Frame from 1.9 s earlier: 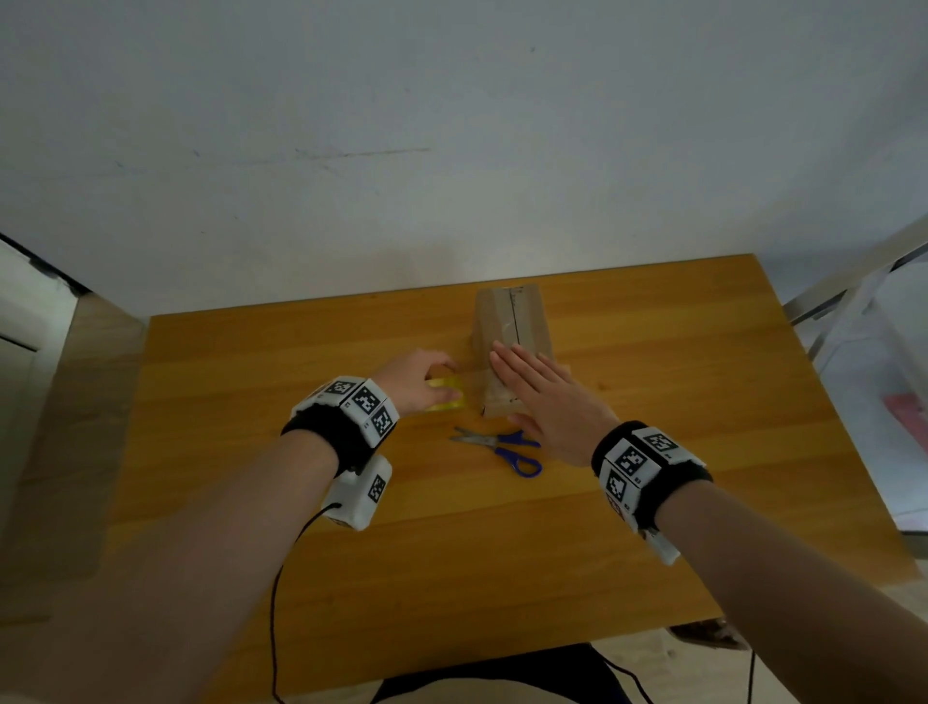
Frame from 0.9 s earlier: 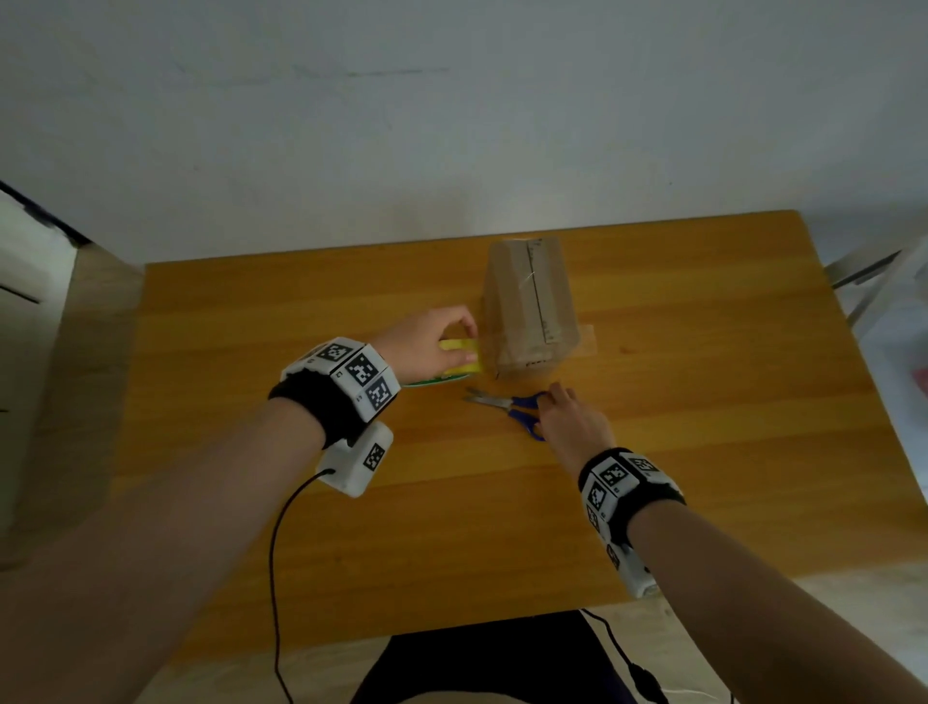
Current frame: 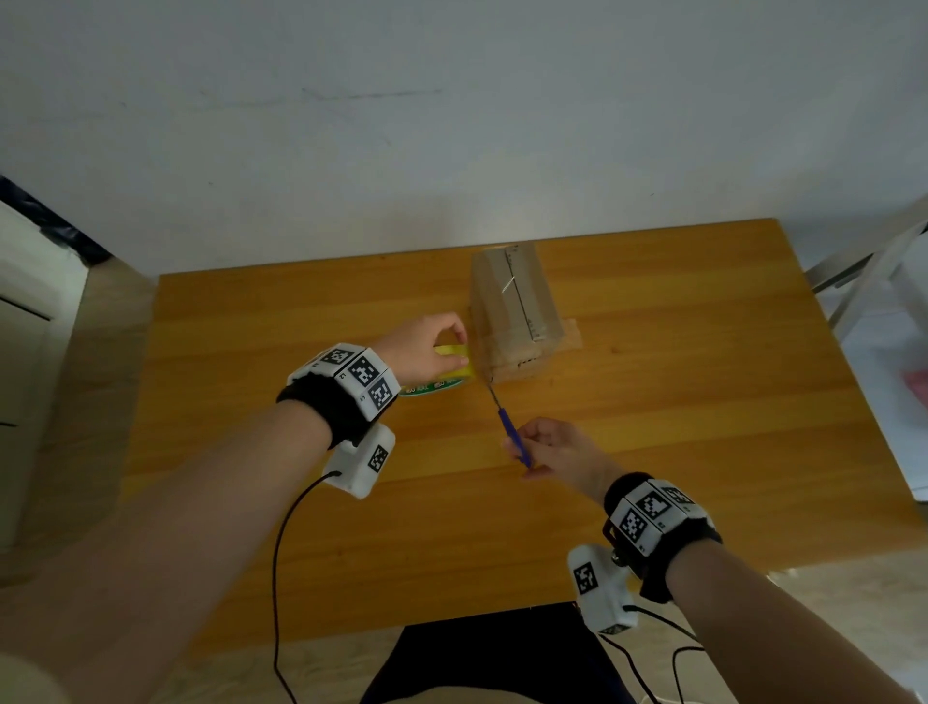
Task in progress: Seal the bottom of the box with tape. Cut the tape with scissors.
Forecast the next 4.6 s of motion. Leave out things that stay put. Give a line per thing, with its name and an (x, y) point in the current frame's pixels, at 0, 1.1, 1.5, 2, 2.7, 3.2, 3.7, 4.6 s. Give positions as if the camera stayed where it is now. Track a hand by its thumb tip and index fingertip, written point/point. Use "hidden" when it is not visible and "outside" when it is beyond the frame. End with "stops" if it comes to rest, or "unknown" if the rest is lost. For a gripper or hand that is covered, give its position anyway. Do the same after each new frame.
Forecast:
yellow tape roll: (436, 370) (417, 349) (422, 362) (423, 393) (431, 407) stops
blue-handled scissors: (503, 414) (519, 387) (516, 387) (520, 385) (520, 392) (520, 389) (520, 426) (525, 425)
left hand: (469, 359)/(466, 344) (438, 352)/(438, 341) (444, 355)/(437, 350) (467, 405)/(469, 390) (476, 335)/(506, 300) (488, 326)/(506, 301) (493, 325)/(509, 302) (501, 338)/(505, 303)
right hand: (502, 440)/(508, 444) (517, 410)/(527, 423) (515, 411)/(523, 421) (522, 411)/(528, 420) (515, 420)/(536, 423) (514, 419)/(537, 418) (519, 444)/(564, 437) (553, 437)/(548, 430)

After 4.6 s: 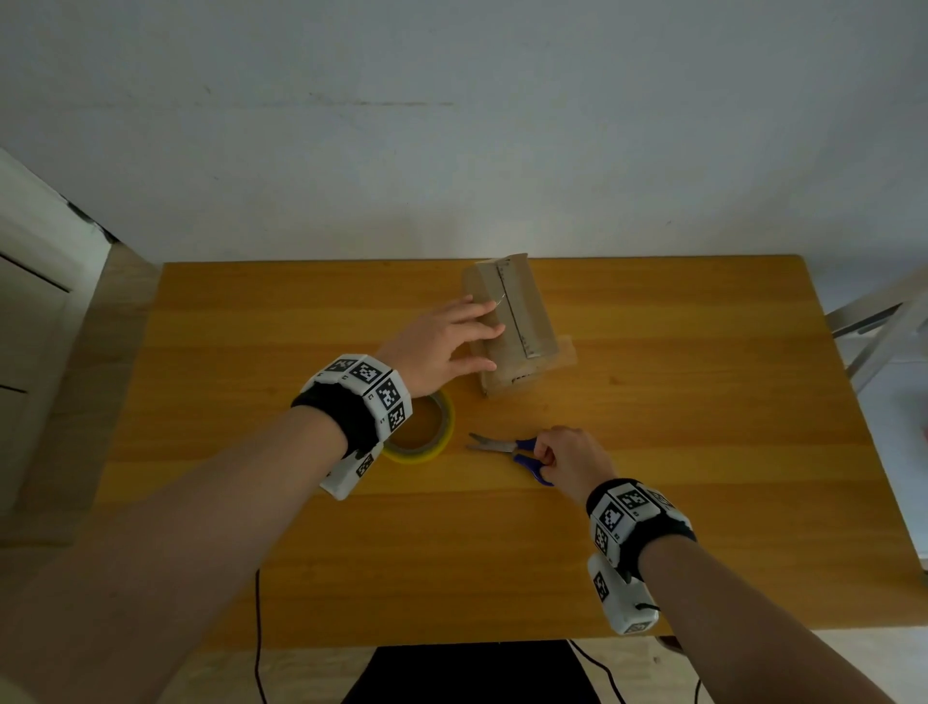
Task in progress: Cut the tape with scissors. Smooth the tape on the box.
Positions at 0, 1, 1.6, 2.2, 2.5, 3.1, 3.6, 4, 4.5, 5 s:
left hand: (492, 362)/(501, 325) (494, 378)/(498, 326) (463, 369)/(503, 314) (505, 353)/(490, 347) (486, 350)/(479, 344) (503, 362)/(513, 312) (506, 365)/(513, 314) (489, 362)/(502, 308) (494, 369)/(499, 319) (500, 354)/(506, 313)
right hand: (542, 465)/(536, 457) (574, 400)/(572, 345) (570, 411)/(572, 352) (558, 395)/(556, 331) (563, 402)/(536, 342) (542, 354)/(522, 322) (522, 368)/(523, 329) (545, 374)/(523, 321) (530, 367)/(523, 333) (515, 349)/(525, 341)

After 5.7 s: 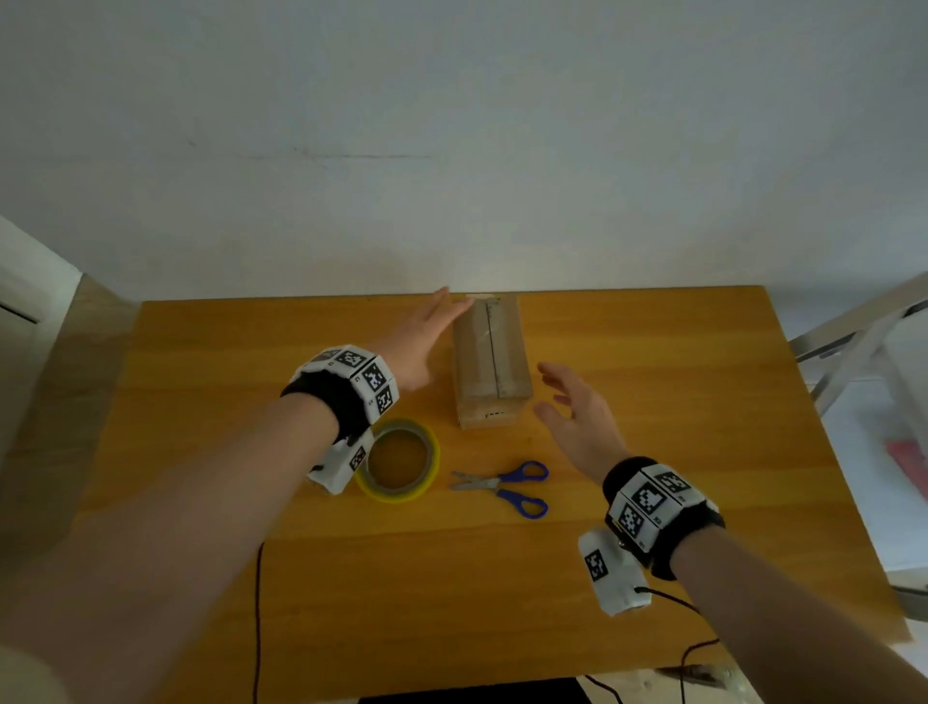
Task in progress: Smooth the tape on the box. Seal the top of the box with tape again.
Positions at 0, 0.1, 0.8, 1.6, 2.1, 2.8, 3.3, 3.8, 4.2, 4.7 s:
small brown cardboard box: (492, 359) (492, 359) (475, 381) (466, 357) (485, 357) stops
yellow tape roll: (397, 460) (397, 460) (397, 460) (397, 460) (397, 460) (397, 460) (401, 458) (403, 456) (391, 435) (392, 427)
left hand: (432, 380)/(473, 293) (446, 385)/(478, 288) (457, 401)/(463, 302) (475, 400)/(417, 328) (472, 410)/(452, 368) (426, 422)/(439, 392) (405, 508)/(412, 467) (396, 483)/(406, 460) (391, 452)/(395, 432) (371, 431)/(388, 399)
right hand: (533, 402)/(539, 362) (516, 400)/(526, 362) (474, 430)/(517, 355) (491, 372)/(490, 345) (504, 378)/(508, 339) (518, 370)/(531, 358) (466, 463)/(464, 453) (444, 458)/(443, 428) (430, 425)/(420, 393) (435, 399)/(422, 399)

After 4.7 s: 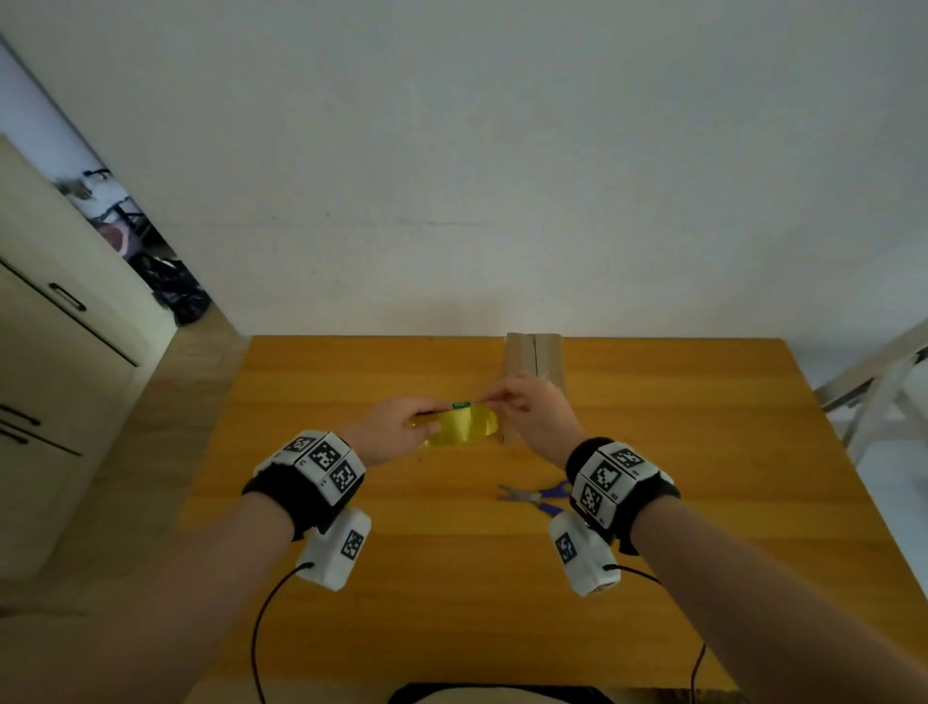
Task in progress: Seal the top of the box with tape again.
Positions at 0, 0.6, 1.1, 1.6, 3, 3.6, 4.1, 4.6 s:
yellow tape roll: (455, 424) (447, 422) (444, 421) (440, 424) (467, 413) (472, 414) (471, 420) (465, 417)
left hand: (442, 419)/(454, 399) (445, 404)/(443, 416) (454, 402)/(451, 408) (478, 414)/(435, 422) (513, 397)/(470, 396) (521, 394)/(471, 399) (486, 405)/(487, 393) (489, 413)/(491, 399)
right hand: (492, 399)/(481, 400) (501, 391)/(499, 398) (506, 404)/(509, 397) (527, 407)/(549, 385) (560, 397)/(592, 390) (565, 394)/(600, 382) (524, 436)/(517, 386) (537, 438)/(524, 385)

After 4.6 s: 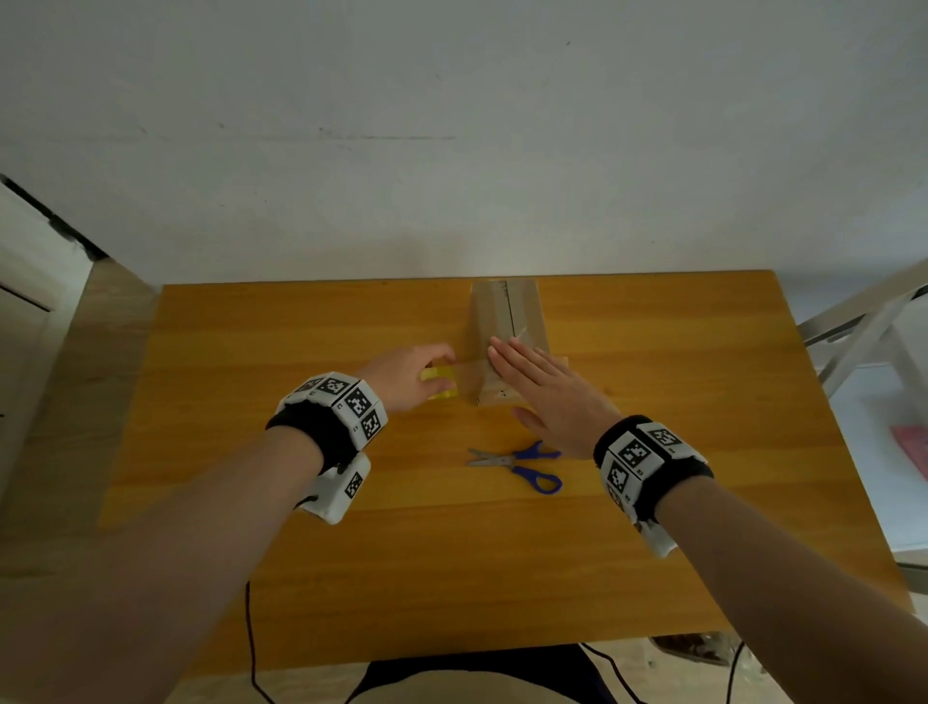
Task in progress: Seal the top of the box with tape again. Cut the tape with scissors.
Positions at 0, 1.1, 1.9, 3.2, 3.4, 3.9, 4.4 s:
yellow tape roll: (428, 383) (424, 395) (423, 401) (423, 395) (425, 392) (426, 391) (399, 401)
blue-handled scissors: (515, 462) (514, 462) (496, 456) (482, 422) (484, 420) (487, 421) (503, 425)
left hand: (455, 380)/(458, 361) (454, 383)/(456, 367) (456, 389)/(454, 374) (458, 388)/(451, 375) (460, 385)/(454, 372) (459, 387)/(450, 372) (426, 399)/(426, 387)
right hand: (511, 406)/(496, 347) (550, 471)/(542, 455) (502, 491)/(511, 485) (483, 446)/(488, 457) (482, 440)/(487, 457) (487, 437)/(494, 459) (501, 448)/(507, 462)

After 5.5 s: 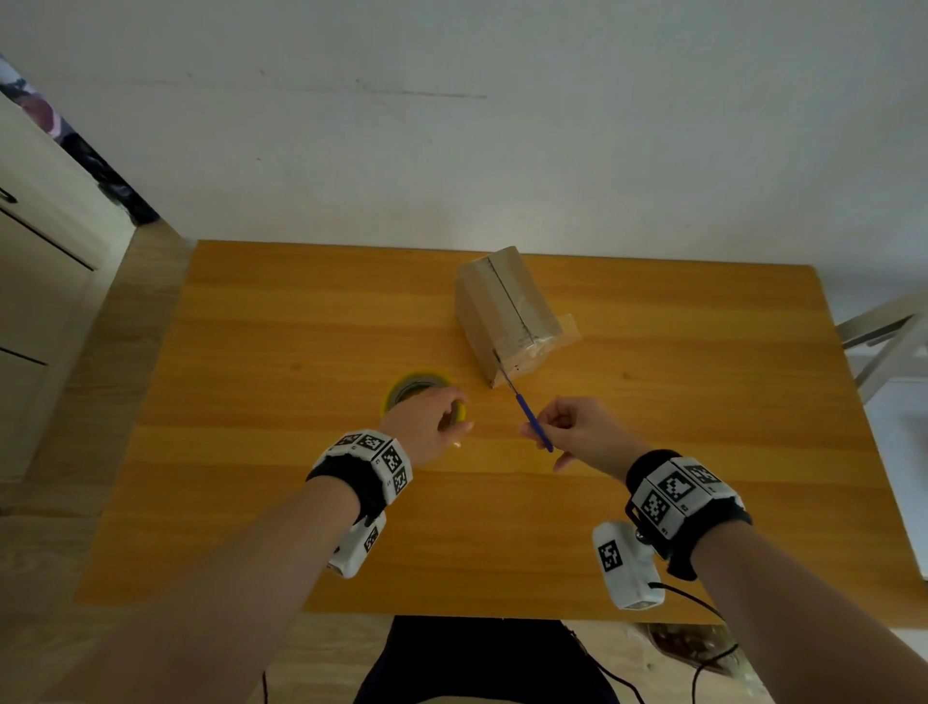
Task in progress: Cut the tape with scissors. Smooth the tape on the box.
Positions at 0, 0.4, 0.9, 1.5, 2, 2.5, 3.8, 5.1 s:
small brown cardboard box: (508, 314) (506, 314) (508, 310) (509, 308) (505, 297) (507, 292) (505, 288) (507, 280)
blue-handled scissors: (522, 402) (521, 403) (517, 403) (514, 408) (515, 415) stops
left hand: (469, 419)/(467, 401) (490, 335)/(502, 309) (486, 331)/(505, 310) (482, 322)/(506, 307) (482, 314)/(501, 299) (485, 319)/(503, 296) (483, 341)/(503, 311) (484, 300)/(479, 298)
right hand: (517, 425)/(534, 431) (518, 432)/(539, 433) (506, 438)/(535, 444) (499, 424)/(544, 431) (542, 428)/(544, 416) (531, 438)/(528, 431) (563, 346)/(557, 328) (544, 351)/(539, 299)

